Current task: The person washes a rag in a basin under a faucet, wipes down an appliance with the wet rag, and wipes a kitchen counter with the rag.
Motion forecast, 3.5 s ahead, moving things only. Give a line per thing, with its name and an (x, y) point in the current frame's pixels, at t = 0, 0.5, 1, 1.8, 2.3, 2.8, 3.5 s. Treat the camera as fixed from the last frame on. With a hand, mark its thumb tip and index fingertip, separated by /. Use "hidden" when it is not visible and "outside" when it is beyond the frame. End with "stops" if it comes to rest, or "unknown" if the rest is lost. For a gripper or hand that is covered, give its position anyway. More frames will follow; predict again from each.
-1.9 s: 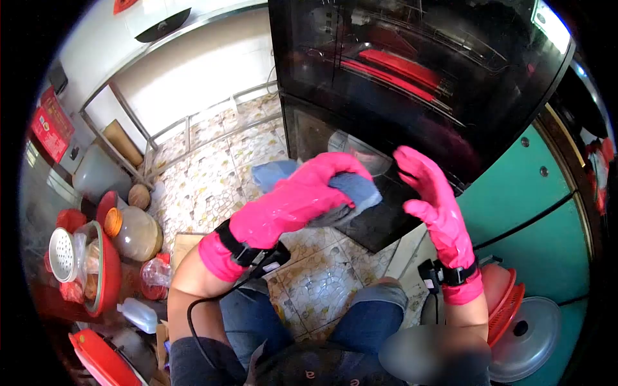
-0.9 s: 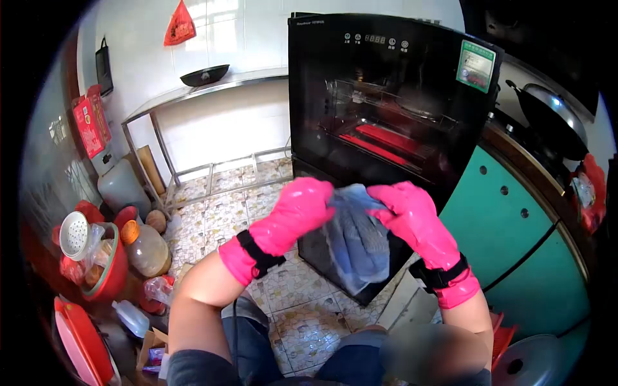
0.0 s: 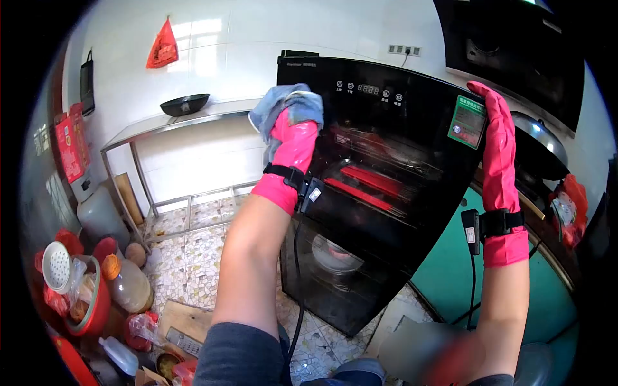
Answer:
blue denim rag: (287, 109) (414, 189) (418, 170) (304, 229) (389, 218) (361, 236) (299, 276)
left hand: (305, 80)/(317, 80) (406, 183)/(433, 189) (408, 142)/(444, 139) (310, 214)/(314, 206) (411, 238)/(393, 202) (389, 245)/(371, 211) (310, 269)/(296, 263)
right hand: (495, 97)/(476, 82) (503, 97)/(472, 89) (486, 103)/(476, 82) (490, 109)/(485, 102) (491, 110)/(489, 104) (493, 105)/(492, 98) (457, 120)/(471, 104)

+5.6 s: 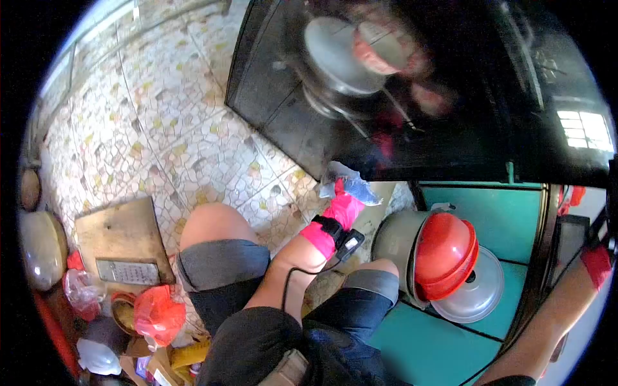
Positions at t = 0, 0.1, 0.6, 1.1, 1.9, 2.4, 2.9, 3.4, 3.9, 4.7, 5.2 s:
blue denim rag: (348, 183) (363, 180) (552, 241) (400, 245) (413, 192) (527, 167) (441, 187) (472, 202) (581, 217) hidden hidden
left hand: (357, 164)/(373, 171) (364, 162)/(382, 172) (567, 229)/(565, 236) (421, 272)/(433, 254) (522, 202)/(551, 196) (471, 192)/(493, 166) (404, 206)/(375, 212) (354, 208)/(329, 207) (267, 382)/(237, 336) unknown

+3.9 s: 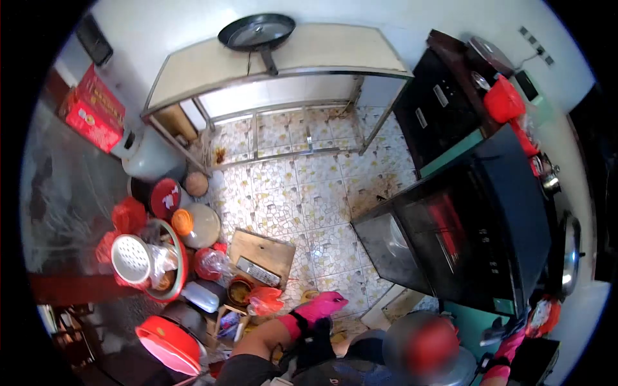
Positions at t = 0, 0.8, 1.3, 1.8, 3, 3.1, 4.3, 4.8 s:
blue denim rag: (504, 330) (530, 302) (536, 301) (520, 158) (526, 291) (525, 289) (510, 80) (551, 231)
black power cord with plug: hidden hidden (455, 171) (455, 171) (420, 161) (419, 143) (519, 47) (466, 59)
left hand: (346, 300)/(340, 297) (445, 145)/(436, 151) (417, 152)/(409, 153) (407, 171)/(403, 173) (420, 147)/(416, 147) (415, 123)/(408, 122) (519, 43)/(520, 42) outside
right hand: (521, 310)/(518, 302) (534, 296)/(533, 291) (531, 301)/(539, 307) (517, 166)/(525, 160) (523, 282)/(527, 300) (524, 279)/(528, 297) (521, 81)/(521, 87) (565, 227)/(565, 234)

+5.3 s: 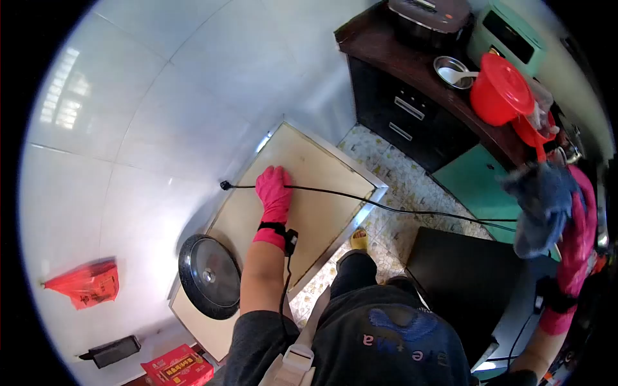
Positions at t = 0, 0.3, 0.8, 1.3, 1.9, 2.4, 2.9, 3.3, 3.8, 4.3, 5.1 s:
blue denim rag: (541, 205) (368, 139) (322, 144) (345, 165) (322, 157) (315, 133) (316, 118) (349, 154) (321, 150) (369, 126) (354, 145)
black power cord with plug: (372, 203) (328, 180) (313, 184) (306, 185) stops
beige extension cord: (318, 172) (318, 172) (318, 172) (318, 172) (311, 171) (294, 156) (288, 139) (293, 130) (295, 128) (317, 86) (305, 121)
left hand: (286, 171)/(279, 165) (290, 158)/(275, 148) (291, 161)/(278, 145) (291, 164)/(277, 152) (292, 166)/(276, 155) (292, 163)/(277, 151) (293, 164)/(277, 151) (291, 165)/(277, 151) (292, 163)/(277, 149) (286, 160)/(276, 144) (286, 170)/(284, 164)
right hand: (573, 193)/(569, 168) (385, 140)/(380, 132) (318, 133)/(317, 133) (336, 154)/(331, 147) (310, 155)/(309, 150) (296, 135)/(292, 131) (309, 117)/(297, 109) (336, 147)/(332, 144) (314, 134)/(315, 142) (350, 117)/(341, 117) (323, 168)/(318, 165)

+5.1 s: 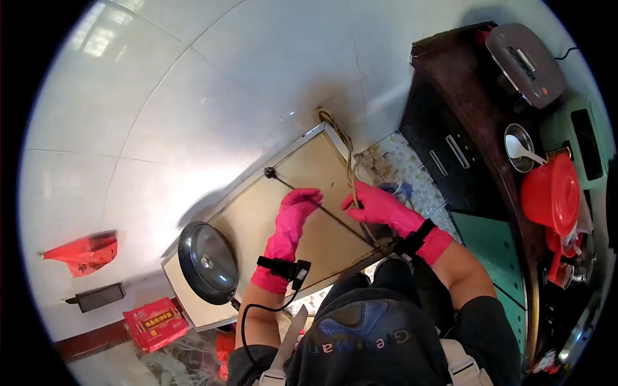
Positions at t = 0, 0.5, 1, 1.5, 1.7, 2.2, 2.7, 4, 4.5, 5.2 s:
blue denim rag: (391, 198) (388, 210) (391, 179) (541, 191) hidden hidden (342, 252) (524, 313) outside outside
black sterilizer cabinet: hidden hidden hidden (448, 347) (448, 347) (448, 347) (448, 347) (448, 347) (448, 347) outside
black power cord with plug: (328, 212) (340, 225) (338, 238) (350, 243) (375, 257) (349, 270) (294, 276) (333, 267) (362, 286) (386, 299)
beige extension cord: (350, 169) (354, 162) (387, 181) (451, 207) (459, 269) (267, 179) (201, 241) (287, 180) (315, 171) (315, 171)
left hand: (311, 196)/(311, 187) (349, 175)/(347, 173) (348, 206)/(358, 203) (336, 210)/(339, 206) (373, 208)/(367, 201) (273, 166)/(311, 184) (168, 214)/(179, 204) (243, 212)/(235, 206) (342, 192)/(337, 185) (339, 275)/(330, 262)
right hand: (350, 213)/(347, 204) (353, 215)/(352, 200) (407, 142)/(401, 131) (604, 163)/(580, 130) unknown

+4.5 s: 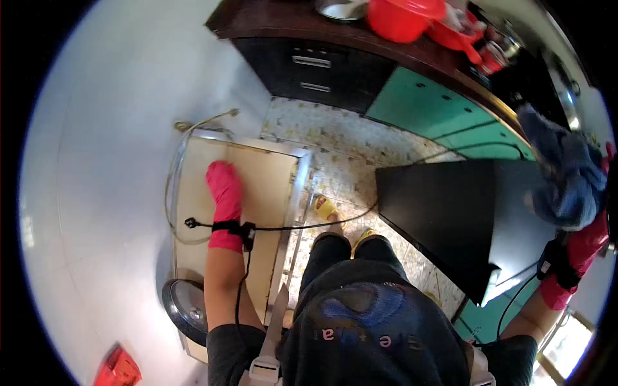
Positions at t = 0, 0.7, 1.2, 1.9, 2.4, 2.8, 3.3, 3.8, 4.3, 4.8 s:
blue denim rag: (565, 174) (537, 218) (542, 179) (551, 161) (508, 85) (482, 59) (480, 55) (455, 37) (440, 30) (440, 33)
black sterilizer cabinet: (468, 222) (492, 222) (482, 217) (471, 199) (442, 174) (420, 169) (409, 156) (389, 139) (382, 132) (384, 138)
black power cord with plug: (323, 224) (357, 216) (351, 149) (321, 156) (288, 171) (287, 127) (297, 144) (290, 142) (199, 83) (284, 108)
left hand: (232, 164)/(226, 163) (287, 229)/(269, 225) (211, 213)/(225, 223) (220, 212)/(227, 222) (241, 202)/(240, 208) (263, 134)/(261, 127) (274, 138)/(267, 144) (262, 139)/(260, 141) (186, 151)/(201, 153) (276, 136)/(268, 149)

